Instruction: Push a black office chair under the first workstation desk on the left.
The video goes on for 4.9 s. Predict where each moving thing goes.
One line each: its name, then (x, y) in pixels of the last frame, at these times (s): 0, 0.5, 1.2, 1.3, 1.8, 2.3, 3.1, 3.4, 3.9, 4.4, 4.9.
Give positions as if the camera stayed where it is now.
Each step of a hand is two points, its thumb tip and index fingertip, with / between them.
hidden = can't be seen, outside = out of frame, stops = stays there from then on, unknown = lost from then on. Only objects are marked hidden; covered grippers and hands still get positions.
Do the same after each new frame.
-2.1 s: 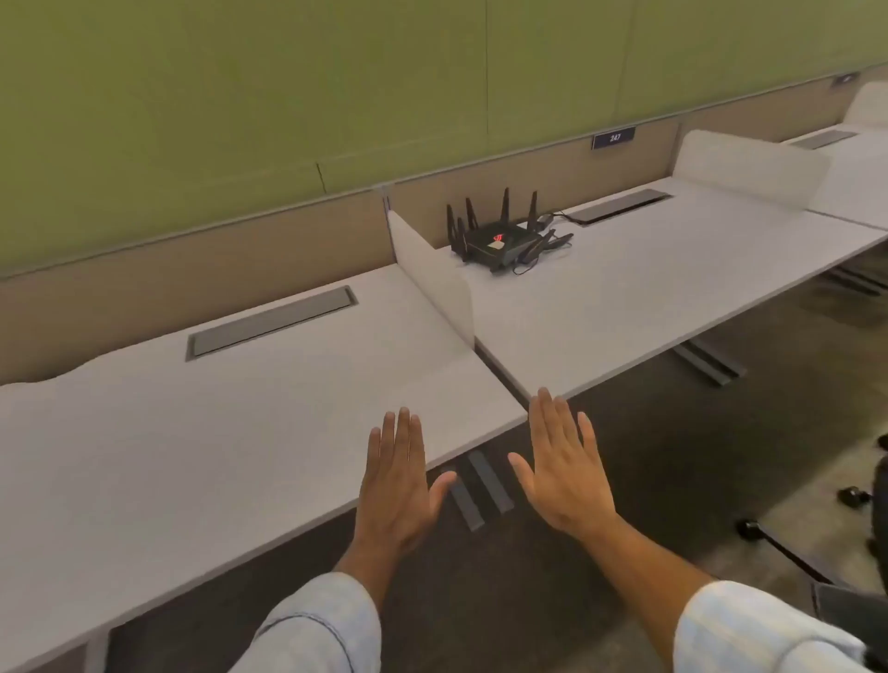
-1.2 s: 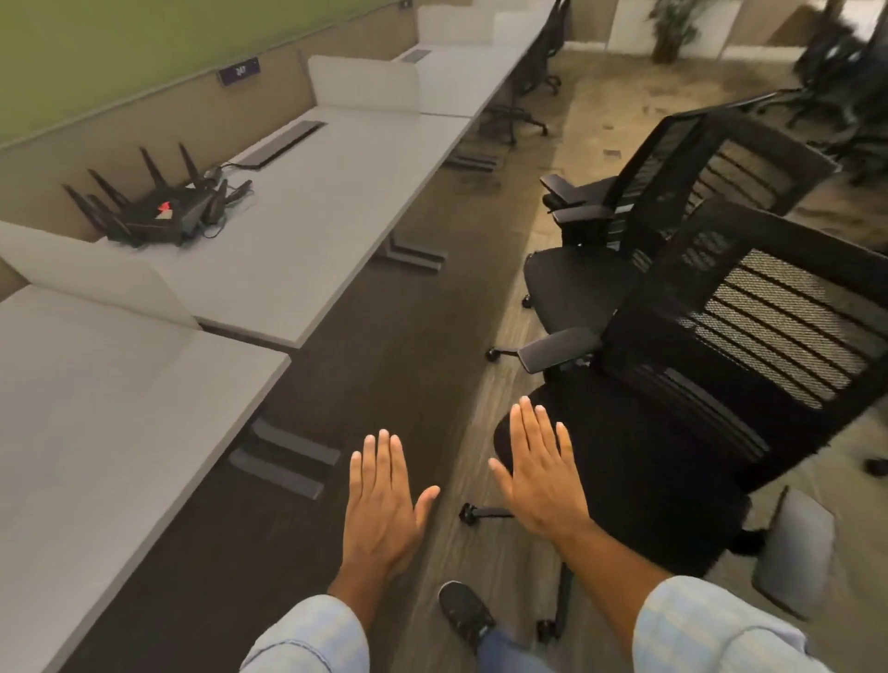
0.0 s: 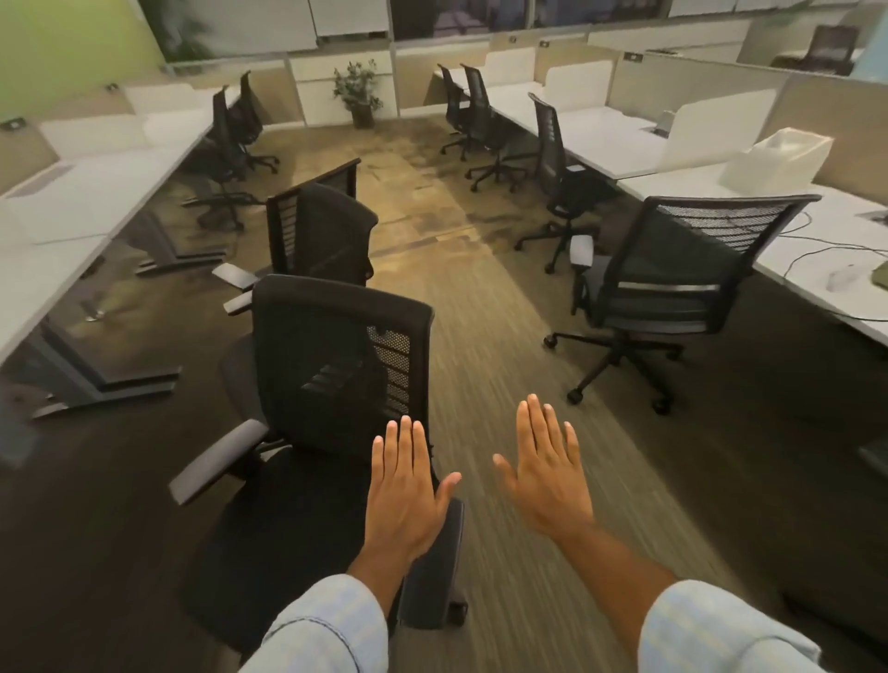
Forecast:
black mesh office chair: (326, 465) (326, 465) (326, 465) (326, 465) (326, 465) (326, 465) (326, 465) (326, 465) (357, 440) (325, 488) (276, 598)
left hand: (458, 469)/(419, 421) (507, 303)/(473, 269) (452, 228)/(421, 209) (439, 223)/(406, 208) (383, 220)/(345, 216) (319, 231)/(277, 230) (319, 269)/(288, 300) (354, 280)/(338, 326) (354, 294)/(367, 348) (324, 329)/(347, 386) (257, 445)/(280, 511)
right hand: (501, 449)/(532, 401) (530, 321)/(555, 284) (471, 223)/(483, 194) (454, 219)/(463, 189) (386, 209)/(378, 185) (312, 216)/(292, 193) (301, 280)/(263, 292) (307, 281)/(289, 311) (301, 299)/(303, 314) (271, 352)/(276, 362) (201, 451)/(214, 454)

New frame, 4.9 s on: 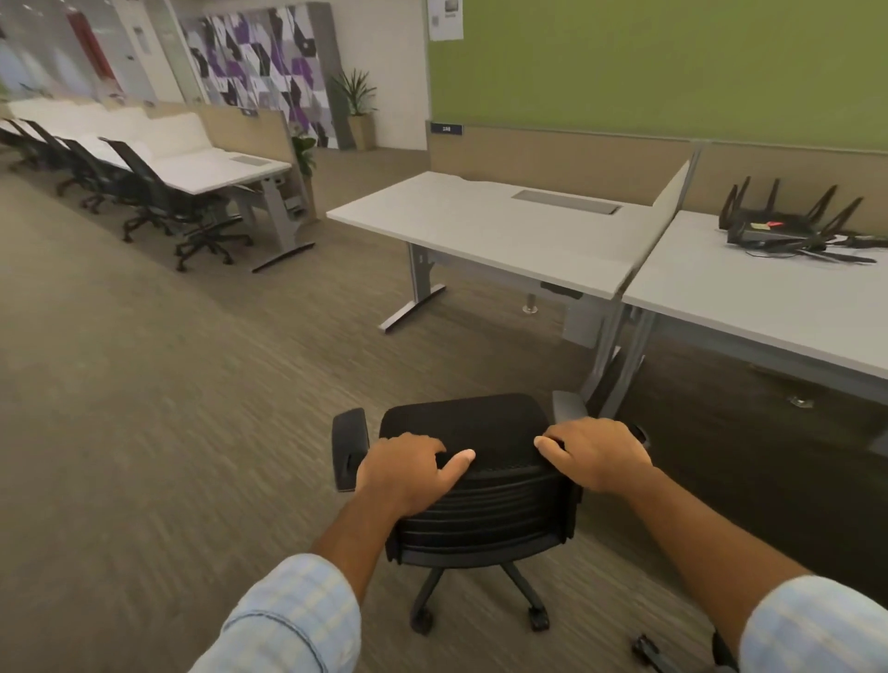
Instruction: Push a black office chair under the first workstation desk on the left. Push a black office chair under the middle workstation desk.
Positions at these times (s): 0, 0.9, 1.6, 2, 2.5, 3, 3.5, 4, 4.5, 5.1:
black mesh office chair: (479, 502) (416, 307) (391, 244) (382, 225) (384, 218) (384, 218) (391, 222) (490, 346) stops
left hand: (474, 450)/(441, 464) (405, 294)/(389, 316) (376, 243)/(371, 260) (377, 222)/(374, 239) (388, 214)/(385, 228) (389, 211)/(380, 220) (421, 220)/(426, 221) (472, 256)/(483, 241) (578, 372)/(606, 351) outside
right hand: (535, 434)/(555, 459) (447, 293)/(463, 315) (410, 252)/(422, 270) (408, 235)/(414, 250) (414, 221)/(419, 236) (419, 217)/(427, 232) (435, 224)/(463, 219) (500, 267)/(535, 257) (620, 393)/(685, 391) outside

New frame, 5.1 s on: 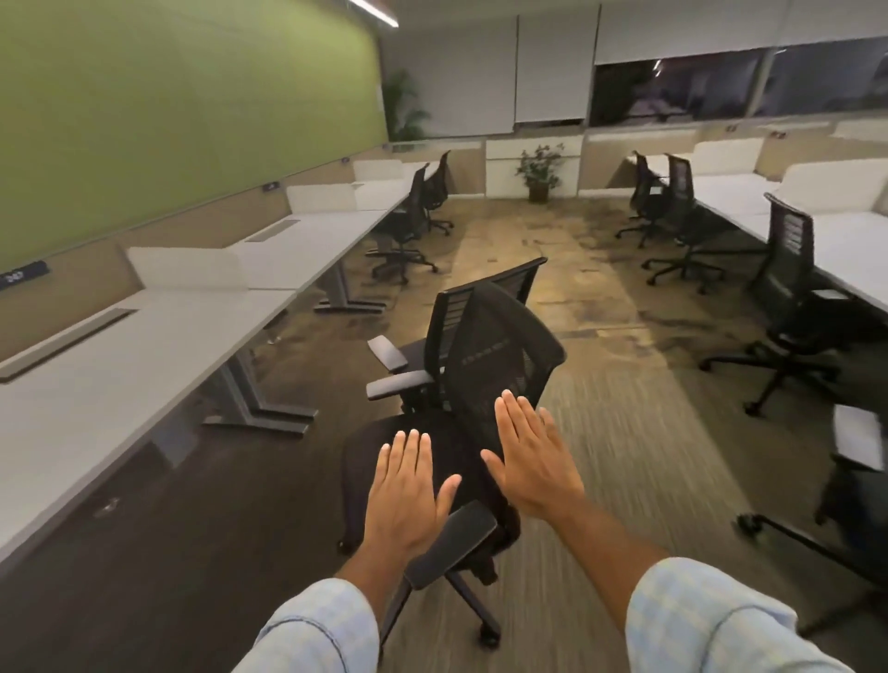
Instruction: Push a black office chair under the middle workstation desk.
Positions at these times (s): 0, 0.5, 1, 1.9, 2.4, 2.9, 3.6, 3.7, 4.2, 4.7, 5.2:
black mesh office chair: (458, 437) (458, 437) (458, 437) (453, 453) (460, 459) (426, 470) (345, 475) (332, 478) (281, 478) (237, 476) (220, 476)
left hand: (460, 467)/(431, 431) (520, 349)/(491, 333) (538, 326)/(504, 322) (547, 335)/(505, 322) (529, 339)/(488, 335) (482, 350)/(441, 377) (373, 362)/(352, 398) (354, 365)/(335, 399) (268, 371)/(260, 408) (205, 370)/(199, 401) (180, 368)/(171, 404)
right hand: (490, 444)/(506, 395) (545, 341)/(555, 309) (529, 313)/(524, 294) (503, 311)/(485, 321) (496, 323)/(487, 337) (463, 339)/(466, 350) (371, 339)/(381, 352) (355, 340)/(367, 353) (291, 344)/(312, 352) (234, 341)/(257, 349) (209, 339)/(236, 347)

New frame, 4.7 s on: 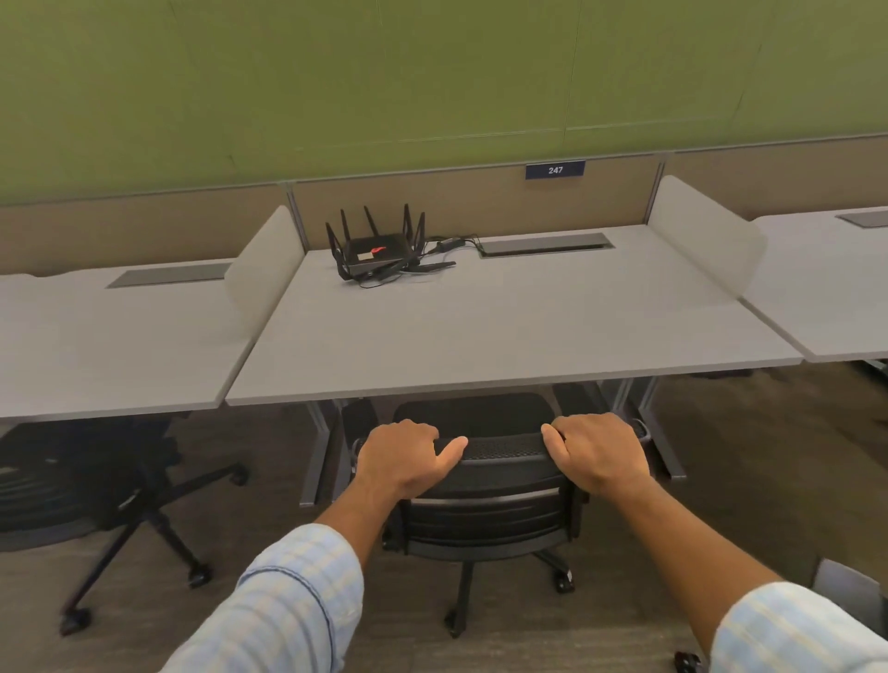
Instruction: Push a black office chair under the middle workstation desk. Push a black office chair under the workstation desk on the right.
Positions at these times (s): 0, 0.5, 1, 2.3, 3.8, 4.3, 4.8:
black mesh office chair: (483, 497) (489, 465) (485, 468) (463, 430) stops
black mesh office chair: (849, 590) (849, 590) (849, 590) (849, 590) outside outside outside
left hand: (465, 436)/(426, 463) (464, 400)/(429, 425) (456, 396)/(425, 428) outside/(743, 581) outside outside outside
right hand: (546, 422)/(570, 453) (536, 386)/(562, 417) (534, 382)/(554, 400) outside unknown

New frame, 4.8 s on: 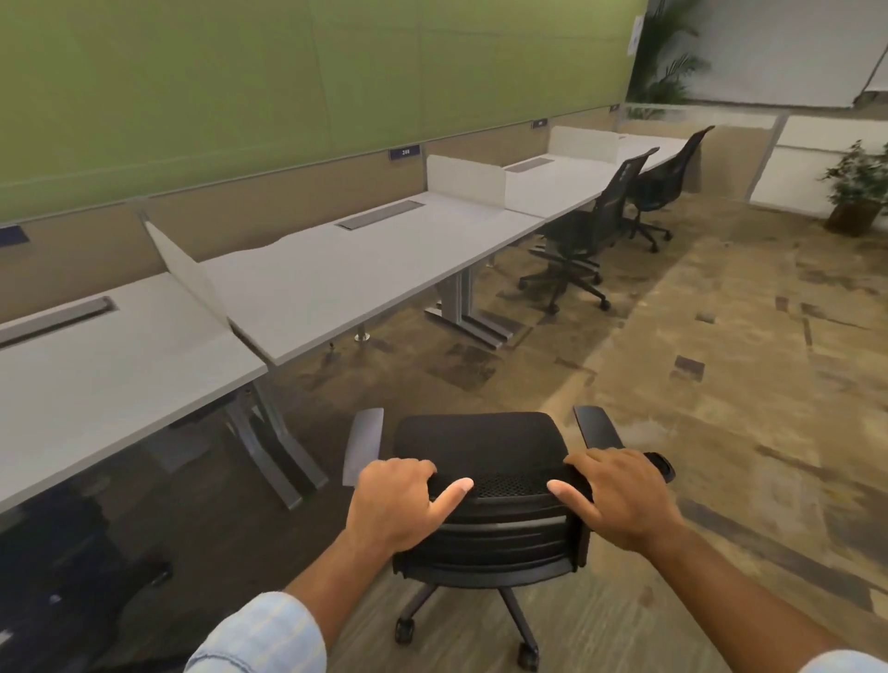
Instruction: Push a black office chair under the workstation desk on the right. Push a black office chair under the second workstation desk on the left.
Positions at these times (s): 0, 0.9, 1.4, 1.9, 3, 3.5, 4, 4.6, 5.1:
black mesh office chair: (488, 511) (508, 374) (475, 343) (460, 329) (439, 323) (438, 330) (428, 328) (428, 328) hidden
left hand: (469, 478)/(422, 492) (518, 313)/(483, 342) (494, 274)/(474, 298) (470, 252)/(452, 276) (447, 239)/(434, 263) (444, 241)/(419, 253) (418, 276)/(382, 267) (336, 359)/(277, 367) (215, 489)/(109, 547)
right hand: (553, 473)/(571, 470) (554, 304)/(561, 315) (527, 265)/(535, 277) (498, 241)/(508, 252) (472, 229)/(483, 238) (456, 235)/(453, 248) (423, 260)/(410, 245) (336, 346)/(311, 325) (215, 472)/(172, 448)

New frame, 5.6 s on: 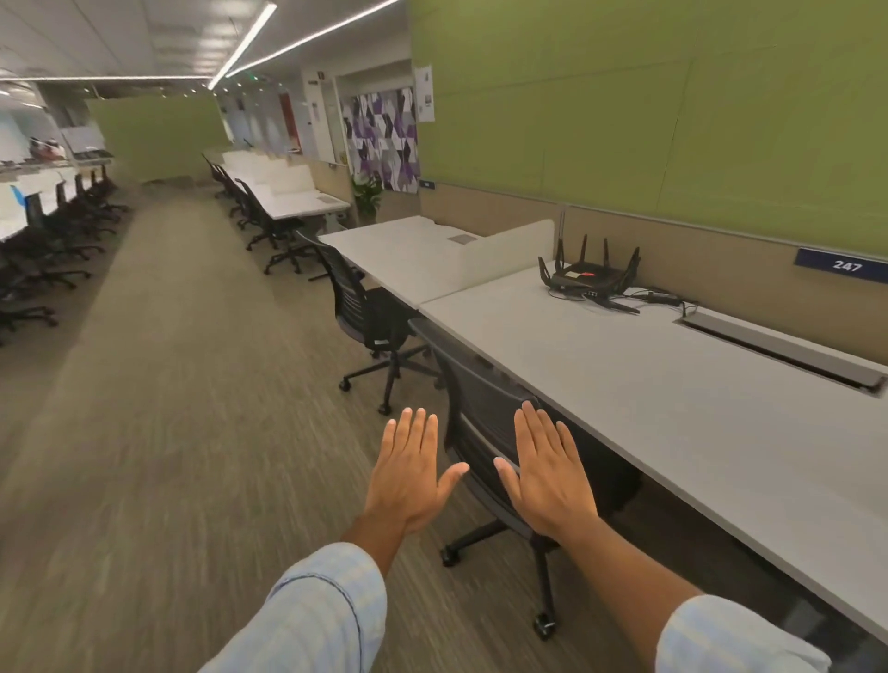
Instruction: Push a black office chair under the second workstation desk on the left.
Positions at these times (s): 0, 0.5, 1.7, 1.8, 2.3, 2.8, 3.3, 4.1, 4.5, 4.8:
black mesh office chair: (506, 451) (506, 451) (490, 432) (490, 428) (496, 406) (486, 384) (486, 384) (486, 384) hidden hidden
left hand: (464, 465)/(430, 416) (448, 377)/(429, 345) (461, 330)/(458, 340) (463, 330)/(464, 338) (479, 326)/(486, 329) (477, 326)/(486, 321) (466, 321)/(471, 303) (340, 275)/(344, 265) (312, 265)/(312, 256) (306, 249)/(305, 243)
right hand: (500, 457)/(522, 413) (472, 382)/(498, 355) (474, 360)/(515, 383) (477, 360)/(518, 382) (507, 357)/(540, 380) (514, 339)/(562, 338) (490, 323)/(520, 306) (372, 279)/(394, 265) (338, 269)/(355, 255) (327, 251)/(343, 241)

